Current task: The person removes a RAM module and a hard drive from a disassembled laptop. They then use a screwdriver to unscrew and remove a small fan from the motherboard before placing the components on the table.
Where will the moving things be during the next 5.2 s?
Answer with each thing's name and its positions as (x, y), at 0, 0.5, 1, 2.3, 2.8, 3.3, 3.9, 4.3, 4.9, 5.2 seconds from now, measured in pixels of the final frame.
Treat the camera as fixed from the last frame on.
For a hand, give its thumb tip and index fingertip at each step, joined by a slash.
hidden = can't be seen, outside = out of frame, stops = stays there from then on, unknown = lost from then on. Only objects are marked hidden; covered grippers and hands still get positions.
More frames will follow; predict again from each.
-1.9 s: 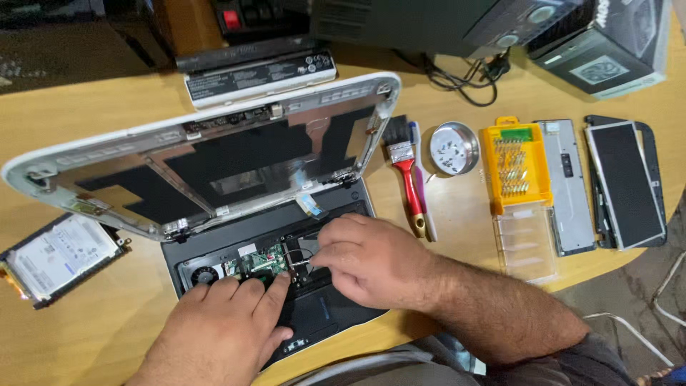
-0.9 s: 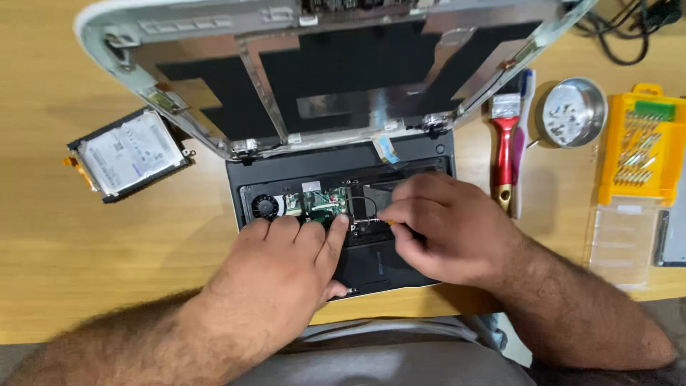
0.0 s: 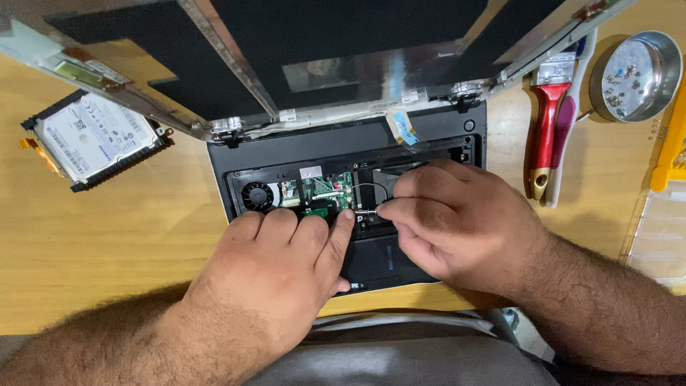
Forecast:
left hand: (350, 279)/(344, 214) (341, 280)/(337, 222) (342, 274)/(344, 219) (345, 271)/(346, 212) (344, 266)/(346, 216) (326, 249)/(344, 209) (353, 274)/(347, 205) (354, 274)/(348, 206) (333, 248)/(349, 208) (344, 255)/(347, 207)
right hand: (403, 211)/(388, 210) (403, 212)/(389, 208) (403, 211)/(389, 210) (403, 209)/(387, 207) (400, 211)/(386, 207) (397, 212)/(377, 201) (402, 206)/(380, 201) (404, 213)/(383, 205) (399, 222)/(382, 208) (403, 215)/(382, 210)

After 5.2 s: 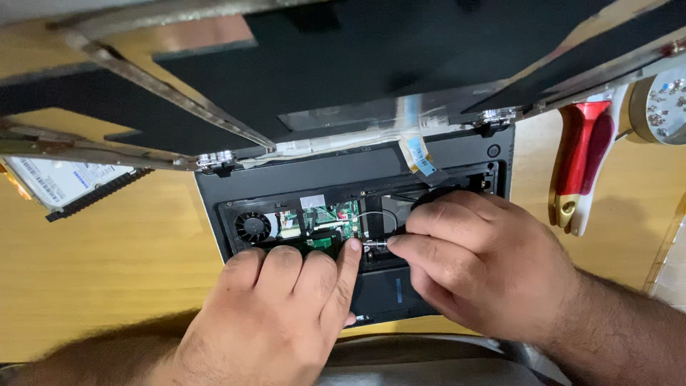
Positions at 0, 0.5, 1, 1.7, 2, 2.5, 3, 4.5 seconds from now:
left hand: (351, 294)/(355, 240) (356, 300)/(355, 238) (352, 303)/(353, 239) (355, 312)/(353, 243) (346, 292)/(354, 239) (345, 306)/(351, 242) (308, 285)/(343, 237) (301, 298)/(349, 242)

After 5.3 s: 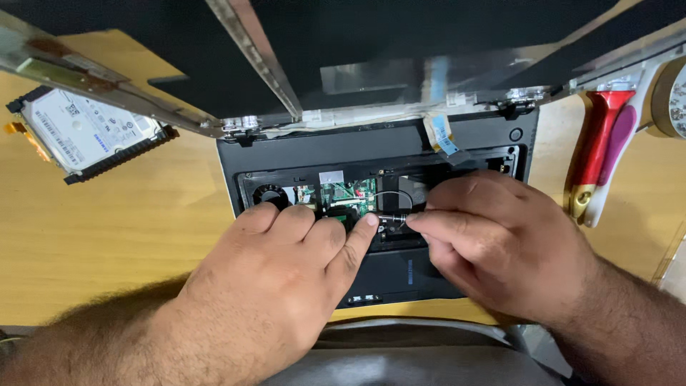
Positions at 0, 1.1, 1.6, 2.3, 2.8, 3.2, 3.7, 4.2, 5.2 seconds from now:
left hand: (328, 265)/(371, 221) (337, 263)/(366, 224) (338, 265)/(370, 222) (339, 266)/(372, 221) (342, 268)/(375, 220) (344, 269)/(375, 221) (348, 267)/(377, 218) (351, 266)/(377, 218) (343, 274)/(375, 226)

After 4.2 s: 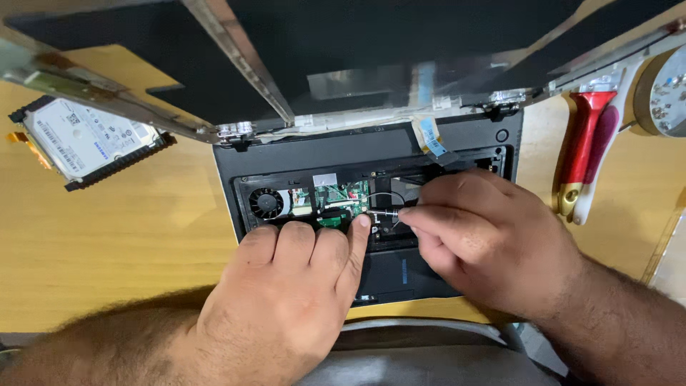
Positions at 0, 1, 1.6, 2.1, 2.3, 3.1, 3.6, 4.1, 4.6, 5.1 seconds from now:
orange-handled screwdriver: (392, 213) (391, 212) (432, 224) (528, 175) (566, 156) (527, 189) (522, 180) (518, 185) (523, 195) (523, 195)
left hand: (339, 265)/(364, 217) (333, 274)/(364, 226) outside (41, 69)/(120, 97) (56, 89)/(123, 99) (324, 220)/(311, 222) (332, 208)/(315, 202) (337, 209)/(313, 200) outside (119, 214)/(45, 83)
right hand: (425, 219)/(407, 213) (419, 233)/(405, 220) (425, 238)/(413, 214) (601, 185)/(596, 169) (559, 181)/(557, 157) (532, 172)/(536, 145) (506, 186)/(504, 155) (504, 191)/(499, 162) outside (590, 144)/(597, 142)

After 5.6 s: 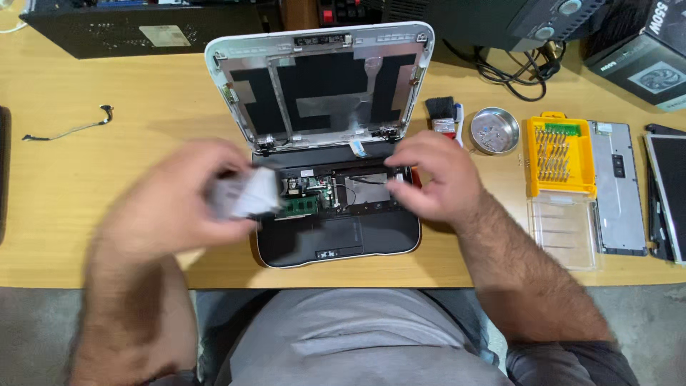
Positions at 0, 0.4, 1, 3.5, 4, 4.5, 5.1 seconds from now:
hard drive in black caddy: (244, 194) (361, 197) (387, 169) (467, 246) stops
small wireless card with white label: (605, 128) (605, 128) (605, 128) (607, 131) (607, 130) (597, 121) (348, 201)
left hand: (246, 227)/(249, 176) (354, 225)/(350, 188) (307, 189)/(314, 184) (212, 101)/(214, 115) (211, 127)/(220, 102) unknown
right hand: (386, 186)/(385, 166) (355, 227)/(366, 195) (394, 198)/(389, 163) (612, 140)/(602, 121) (608, 139)/(598, 120) (587, 130)/(577, 115) (352, 208)/(336, 199)

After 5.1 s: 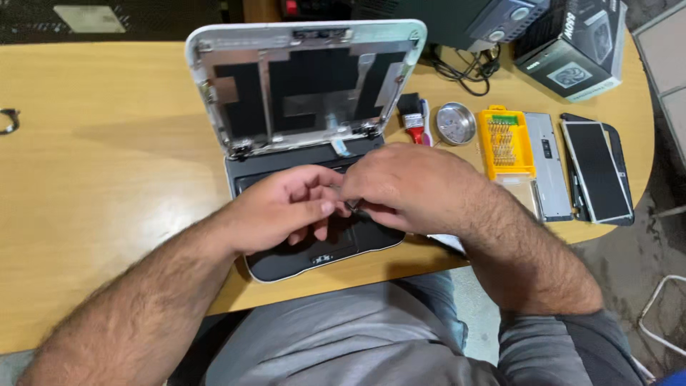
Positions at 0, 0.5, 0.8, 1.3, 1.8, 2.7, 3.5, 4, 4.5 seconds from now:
hard drive in black caddy: (448, 242) (448, 242) (448, 242) (448, 242) (448, 242) (502, 221) (507, 209) (510, 202) (510, 202)
small wireless card with white label: (349, 202) (333, 212) (332, 195) (330, 192) (331, 191) (323, 185) (330, 181) (321, 170) (328, 194)
left hand: (331, 208)/(347, 185) (334, 203)/(337, 189) (325, 197)/(333, 177) (325, 195)/(330, 172) (325, 193)/(329, 170) (321, 184)/(321, 165) (327, 182)/(326, 164) (319, 170)/(315, 152) (289, 164)/(288, 152)
right hand: (360, 208)/(344, 200) (339, 216)/(322, 211) (349, 218)/(346, 206) (335, 208)/(334, 206) (358, 205)/(352, 198) (484, 243)/(503, 215) (456, 201)/(469, 187) (325, 185)/(327, 178) (339, 201)/(340, 200)

